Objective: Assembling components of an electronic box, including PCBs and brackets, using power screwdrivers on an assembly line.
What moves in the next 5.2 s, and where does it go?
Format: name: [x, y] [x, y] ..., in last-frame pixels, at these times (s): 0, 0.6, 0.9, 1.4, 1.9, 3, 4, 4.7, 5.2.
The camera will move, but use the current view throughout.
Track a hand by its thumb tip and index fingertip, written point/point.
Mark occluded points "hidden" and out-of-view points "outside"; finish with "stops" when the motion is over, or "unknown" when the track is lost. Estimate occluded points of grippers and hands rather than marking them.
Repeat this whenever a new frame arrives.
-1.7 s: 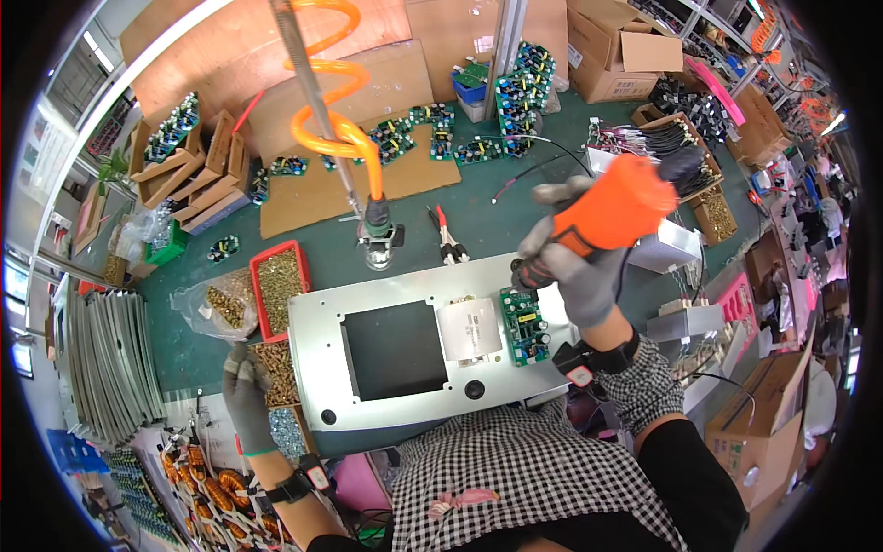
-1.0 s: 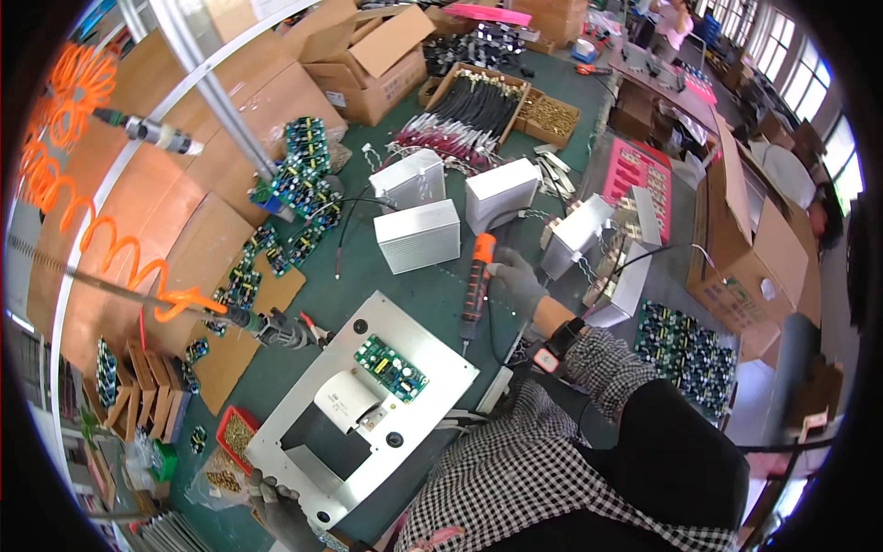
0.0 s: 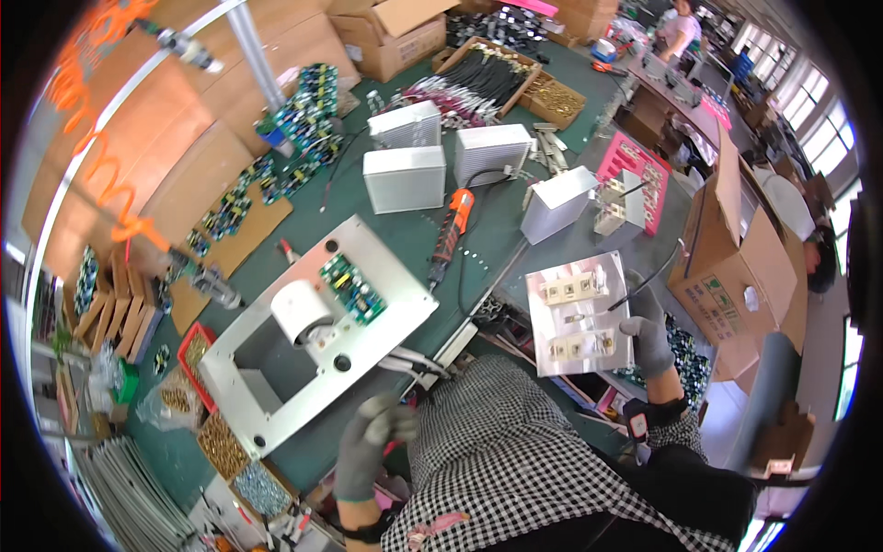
aluminium heat sink with two white modules and cable: [579, 315] [339, 504] [340, 477] [315, 412] [280, 382] [289, 372] stops
silver pneumatic screwdriver with orange coiled hose: [210, 283] [210, 283] [210, 283] [210, 283] [210, 283] [250, 145] [158, 316] [185, 316] [194, 337]
left hand: [384, 422]/[391, 395] [354, 514]/[350, 484] [367, 483]/[355, 463] [357, 419]/[352, 403] [347, 394]/[344, 387] [206, 429]/[206, 429] [190, 402]/[189, 403] [193, 397]/[191, 397] [182, 409]/[182, 406]
right hand: [623, 327]/[621, 271] [354, 426]/[363, 434] [330, 415]/[336, 404] [308, 355]/[300, 359] [252, 365]/[246, 360] [266, 167]/[263, 129] [226, 346]/[223, 283] [248, 350]/[246, 290] [247, 374]/[240, 317]

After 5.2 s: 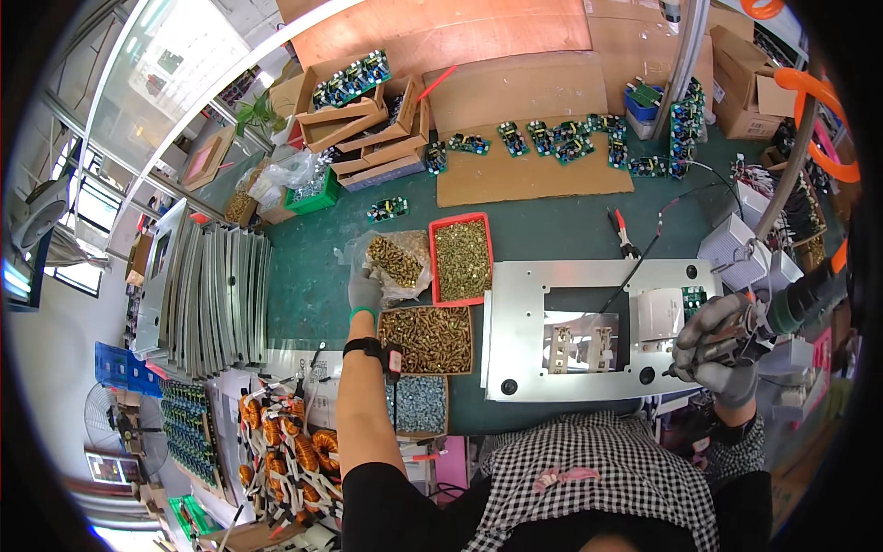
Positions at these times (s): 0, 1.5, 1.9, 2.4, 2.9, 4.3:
silver pneumatic screwdriver with orange coiled hose: [738, 335] [717, 326] [748, 313] [758, 292] [718, 303] [711, 357]
brass screw: hidden [604, 377] [631, 361] [673, 339] [644, 347] hidden
brass screw: hidden [512, 321] [512, 321] [512, 321] [512, 321] [621, 382]
left hand: [374, 268]/[374, 264] [615, 379]/[611, 363] [633, 373]/[631, 347] [593, 372]/[591, 363] [430, 332]/[427, 329] [613, 385]/[628, 390]
right hand: [704, 379]/[709, 317] [691, 363]/[698, 301] [723, 347]/[728, 285] [741, 337]/[745, 275] [722, 331]/[718, 272] [703, 391]/[720, 326]

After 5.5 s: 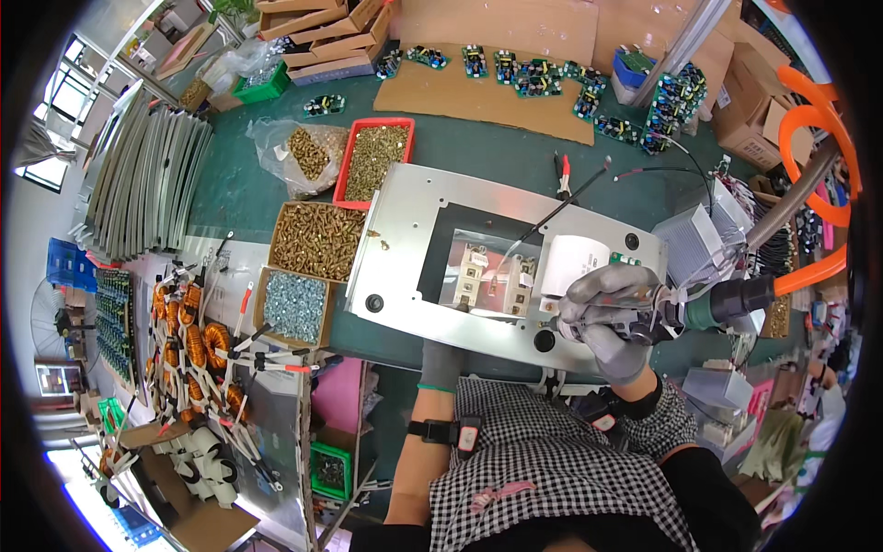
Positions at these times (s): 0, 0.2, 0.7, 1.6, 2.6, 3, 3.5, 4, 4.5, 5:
aluminium heat sink with two white modules and cable: [493, 277] [497, 275] [481, 276] [475, 286] [475, 281] [478, 282] [480, 254] [480, 254] [480, 254] [497, 249]
silver pneumatic screwdriver with orange coiled hose: [642, 315] [642, 310] [682, 202] [645, 191] [617, 197] [676, 175] [711, 216] [642, 242] [537, 277] [509, 268]
brass screw: [539, 326] [540, 317] [559, 190] [552, 189] hidden hidden hidden hidden hidden hidden
brass screw: [385, 246] [385, 246] [385, 246] [385, 246] [385, 246] [385, 246] [385, 246] [406, 271] [432, 304] [349, 307]
left hand: [462, 321]/[457, 307] [466, 310]/[467, 307] [453, 318]/[459, 313] [449, 319]/[453, 313] [445, 322]/[448, 315] [440, 314]/[442, 307] [365, 333]/[371, 329] [404, 258]/[398, 241] [405, 302]/[436, 295] [428, 328]/[458, 341]
right hand: [579, 329]/[606, 279] [576, 327]/[601, 279] [636, 215]/[652, 156] [582, 200]/[603, 157] [559, 215]/[568, 173] [611, 191]/[636, 137] [678, 239]/[708, 164] [608, 305]/[633, 167] [476, 329]/[489, 219] [464, 312]/[468, 218]

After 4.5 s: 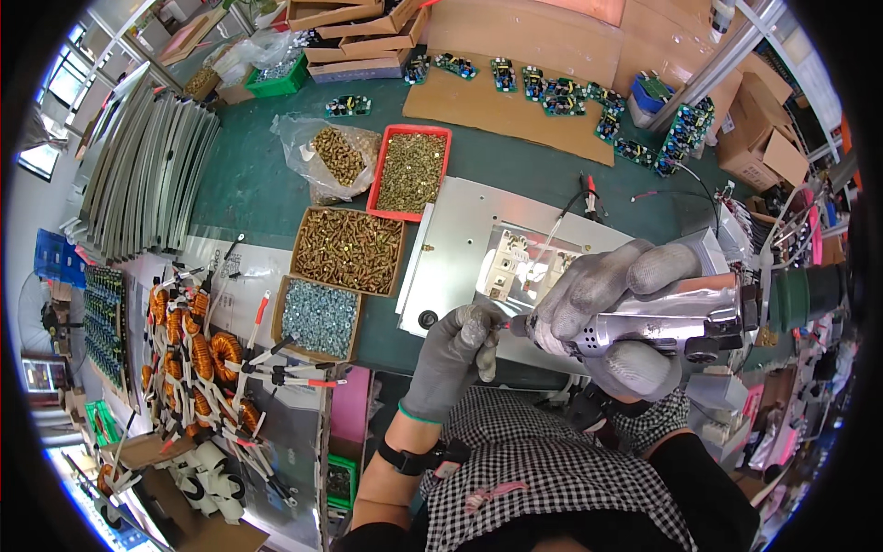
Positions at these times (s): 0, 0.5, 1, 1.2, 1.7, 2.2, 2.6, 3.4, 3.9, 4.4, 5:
aluminium heat sink with two white modules and cable: [524, 272] [529, 266] [520, 259] [516, 253] [518, 245] [523, 236] [525, 275] stops
silver pneumatic screwdriver with orange coiled hose: [676, 317] [638, 307] [584, 299] [565, 293] [550, 290] [542, 297] [634, 315] [662, 246] [576, 187] [562, 215] [561, 196]
brass screw: [499, 326] [487, 333] [469, 320] [465, 317] stops
brass screw: [428, 247] [428, 247] [428, 247] [428, 247] [428, 247] [428, 247] [446, 252] [495, 266] [494, 197] [490, 182] [486, 166]
left hand: [477, 324]/[496, 315] [468, 343]/[492, 355] [483, 338]/[480, 322] [495, 345]/[484, 317] [492, 330]/[479, 306] [476, 336]/[469, 318] [423, 254]/[417, 243] [471, 252]/[495, 263] [424, 144]/[429, 141] [526, 165]/[528, 164] [551, 226]/[561, 227]
right hand: [617, 357]/[644, 273] [591, 342]/[601, 261] [527, 324]/[541, 263] [504, 312]/[518, 258] [487, 309]/[498, 265] [481, 314]/[493, 268] [537, 348]/[572, 267] [596, 281]/[630, 181] [510, 194]/[535, 148] [508, 222]/[527, 175] [502, 217]/[537, 169]

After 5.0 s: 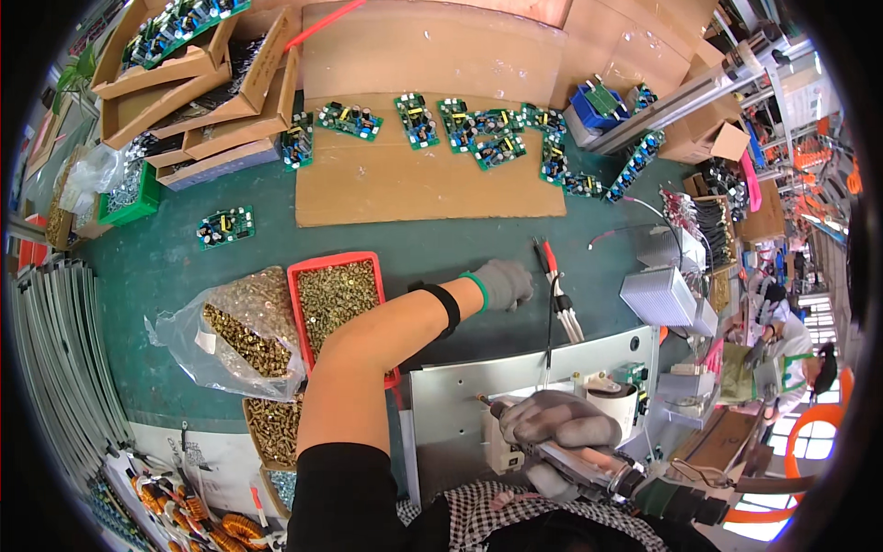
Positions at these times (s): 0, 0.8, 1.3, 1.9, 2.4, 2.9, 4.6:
aluminium heat sink with two white modules and cable: [513, 436] [513, 436] [513, 436] [513, 436] [513, 436] [513, 436] [471, 547]
silver pneumatic screwdriver with orange coiled hose: [593, 466] [708, 436] [691, 394] [730, 542] [707, 546] [668, 502] [617, 547]
metal panel with green PCB and white capacitor: [545, 414] [545, 414] [545, 414] [545, 414] [545, 414] [545, 414] [494, 532]
left hand: [508, 305]/[518, 300] [321, 448]/[319, 406] [424, 522]/[402, 478] [559, 470]/[566, 450] [559, 469]/[569, 458] [537, 470]/[541, 440] outside
right hand: [523, 474]/[562, 432] [625, 387]/[656, 355] [617, 374]/[642, 342] [685, 499]/[708, 472] [664, 504]/[685, 483] [604, 473]/[621, 458] [635, 484]/[625, 470]

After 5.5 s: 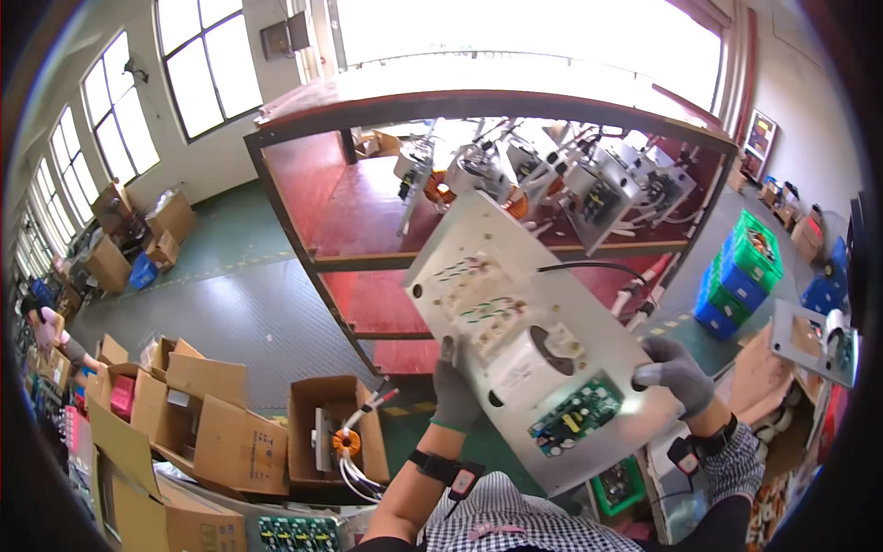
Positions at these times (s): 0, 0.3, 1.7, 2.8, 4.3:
aluminium heat sink with two white modules and cable: [477, 297] [353, 216] hidden hidden hidden
metal panel with green PCB and white capacitor: [527, 345] [393, 252] [338, 205] [365, 188] [367, 194]
metal panel assembly with copper coil and white leads: [433, 186] hidden [366, 201] [393, 199] [394, 189]
left hand: [452, 343]/[469, 336] [370, 259]/[371, 251] [321, 236]/[310, 234] [377, 227]/[368, 209] [470, 301]/[479, 293]
right hand: [644, 375]/[629, 363] [434, 254]/[433, 259] [414, 280]/[399, 276] [415, 292]/[417, 295] [551, 473]/[549, 468]

